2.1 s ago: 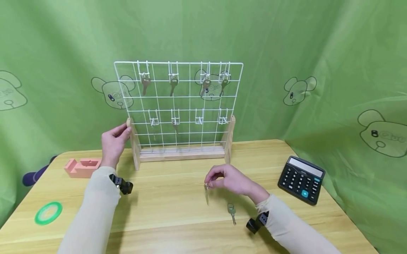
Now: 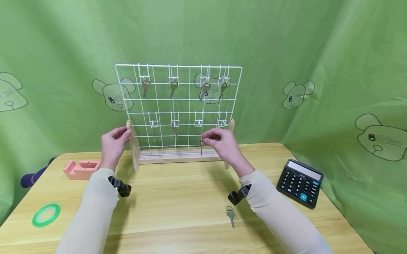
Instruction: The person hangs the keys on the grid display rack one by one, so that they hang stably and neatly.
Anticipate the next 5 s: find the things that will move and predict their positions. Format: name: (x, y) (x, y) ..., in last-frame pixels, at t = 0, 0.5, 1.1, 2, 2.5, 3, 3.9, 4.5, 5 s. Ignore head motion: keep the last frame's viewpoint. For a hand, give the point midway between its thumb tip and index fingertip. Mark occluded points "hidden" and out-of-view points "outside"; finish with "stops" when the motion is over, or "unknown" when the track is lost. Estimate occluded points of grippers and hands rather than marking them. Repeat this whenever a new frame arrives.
metal key with ring: (201, 146) (201, 140) (201, 133) (200, 130) stops
metal key with ring: (231, 215) (231, 215) (231, 215) (231, 215) (231, 215) (231, 215) (231, 215) (232, 217) (227, 207)
right hand: (213, 139) (213, 132) (213, 126) (217, 146) (223, 159) (231, 179) (239, 205) (239, 205) (235, 199)

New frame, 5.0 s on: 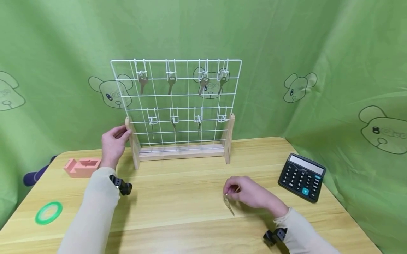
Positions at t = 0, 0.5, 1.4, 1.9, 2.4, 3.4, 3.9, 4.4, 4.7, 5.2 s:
metal key with ring: (228, 203) (224, 194) (225, 171) (224, 162) (227, 155) (226, 138) (228, 131) (227, 128) (226, 127) (223, 126)
right hand: (236, 195) (235, 188) (236, 165) (236, 154) (238, 147) (239, 131) (239, 124) stops

